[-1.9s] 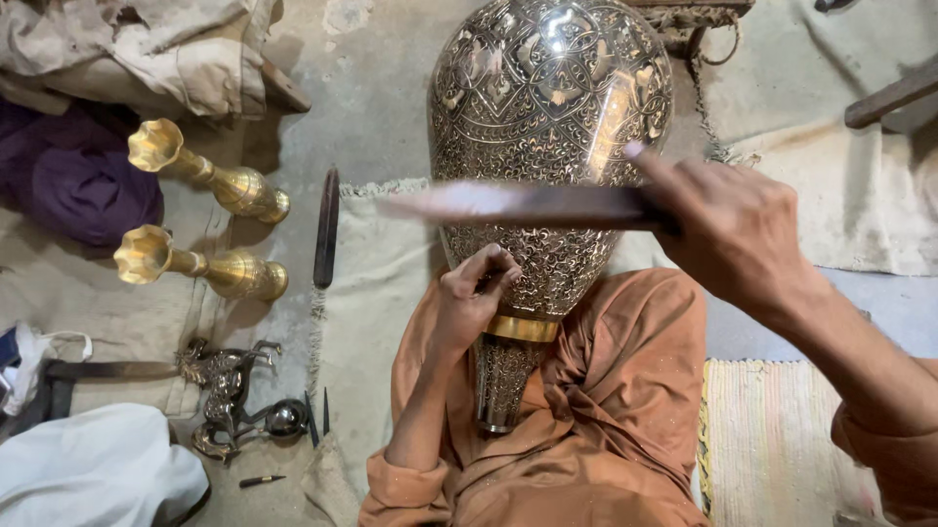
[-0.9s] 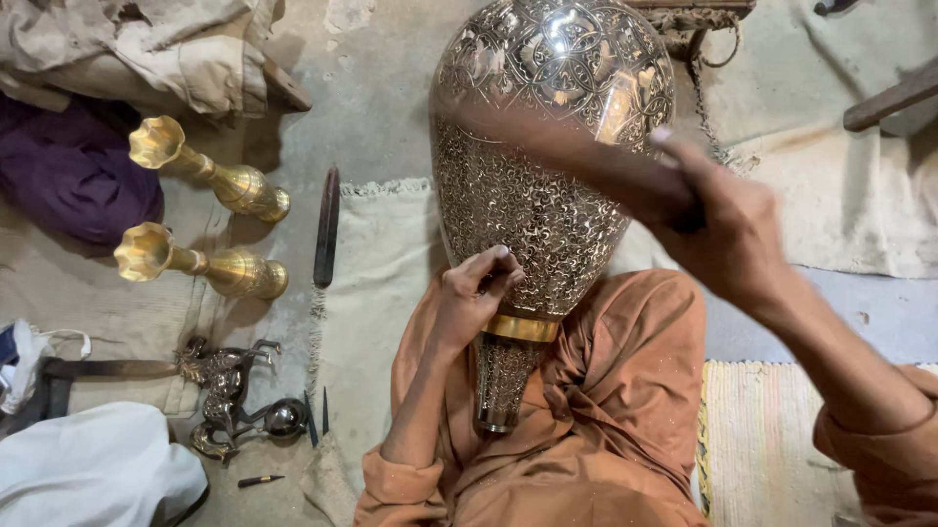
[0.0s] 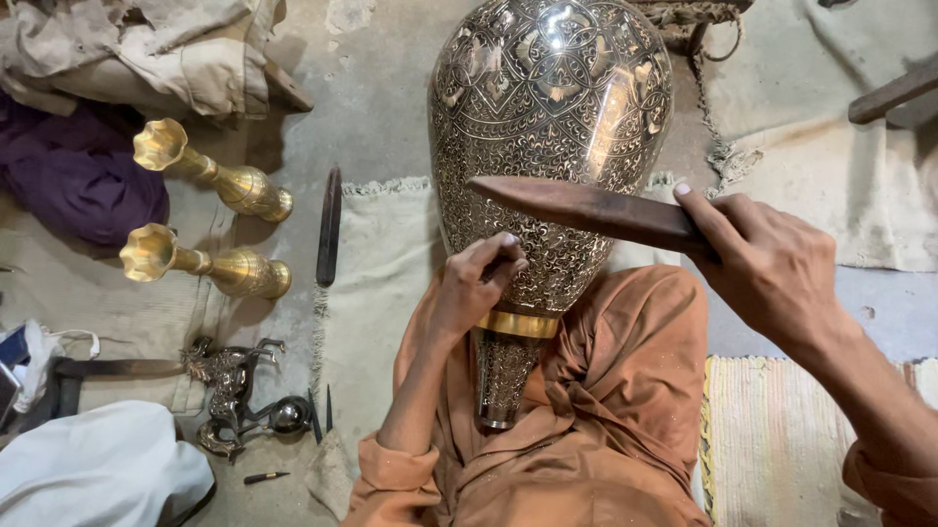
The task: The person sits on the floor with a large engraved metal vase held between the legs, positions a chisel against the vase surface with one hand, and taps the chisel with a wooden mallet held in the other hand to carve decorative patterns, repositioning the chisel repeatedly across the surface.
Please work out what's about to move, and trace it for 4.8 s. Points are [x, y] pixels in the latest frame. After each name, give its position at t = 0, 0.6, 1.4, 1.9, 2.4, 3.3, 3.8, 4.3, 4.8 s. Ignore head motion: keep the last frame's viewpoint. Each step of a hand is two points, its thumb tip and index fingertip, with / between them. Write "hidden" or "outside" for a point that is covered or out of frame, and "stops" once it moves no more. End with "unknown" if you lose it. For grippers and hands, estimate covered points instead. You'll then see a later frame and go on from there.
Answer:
pointed wooden mallet stick: [601, 212] [598, 199] [679, 193] [650, 197] [598, 229] [619, 229] [602, 241] [642, 223] [757, 193]
small metal chisel: [495, 263] [499, 263] [516, 258] [519, 257] [515, 260] [527, 258] [524, 261] [532, 255] [534, 254]
left hand: [522, 261]/[518, 243] [517, 266]/[515, 247] [534, 262]/[535, 237] [533, 264]/[539, 237] [534, 265]/[539, 242] [533, 266]/[544, 241] stops
right hand: [692, 239]/[684, 189] [661, 248]/[669, 194] [683, 246]/[716, 206] [693, 226]/[723, 192] [679, 254]/[672, 218] [670, 254]/[694, 205] [673, 249]/[676, 223] [676, 261]/[686, 222] [701, 240]/[735, 230]

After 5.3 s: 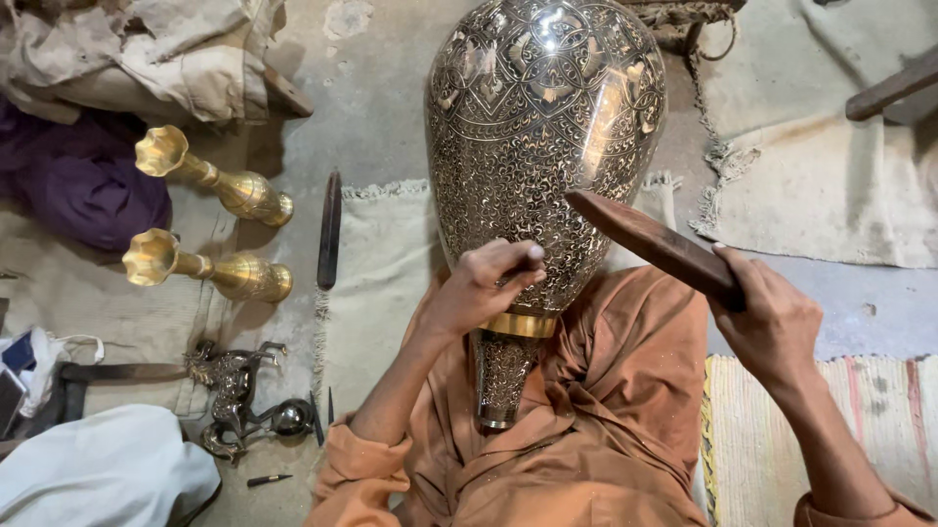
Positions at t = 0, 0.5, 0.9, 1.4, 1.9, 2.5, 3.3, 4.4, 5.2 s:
pointed wooden mallet stick: [657, 247] [639, 237] [628, 222] [650, 220] [682, 212] [609, 252] [622, 235] [661, 221] [695, 207]
right hand: [711, 287]/[720, 250] [732, 250]/[718, 222] [706, 238]/[718, 200] [681, 256]/[695, 224] [696, 249]/[730, 217] [691, 268]/[680, 232] [727, 251]/[712, 215] [662, 266]/[692, 215] [674, 263]/[724, 218]

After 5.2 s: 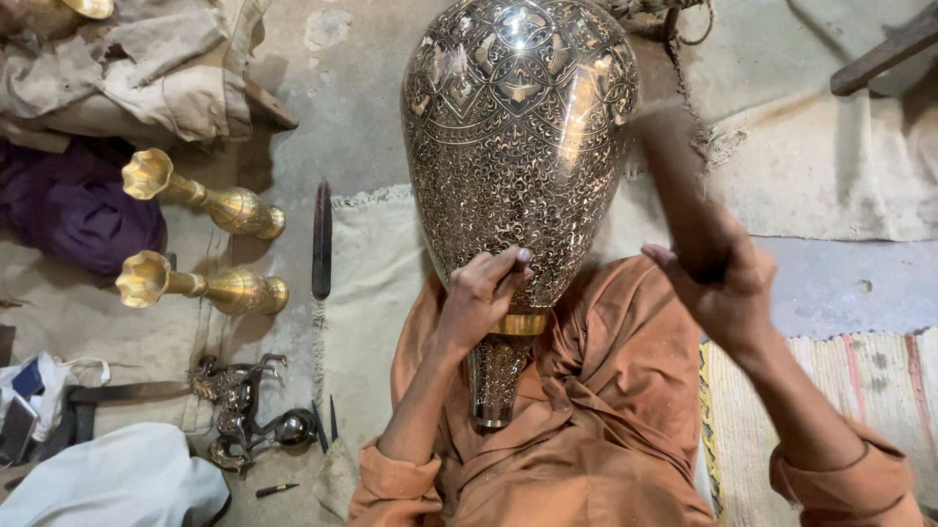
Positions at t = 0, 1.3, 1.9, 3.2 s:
pointed wooden mallet stick: [679, 193] [624, 239] [642, 242] [689, 248]
small metal chisel: [511, 269] [521, 268] [529, 269] [543, 269]
left hand: [522, 273]/[521, 251] [529, 274]/[530, 247] [527, 275]/[536, 255] [520, 280]/[552, 263]
right hand: [662, 251]/[707, 203] [671, 265]/[674, 229] [651, 279]/[696, 227] [647, 287]/[701, 245]

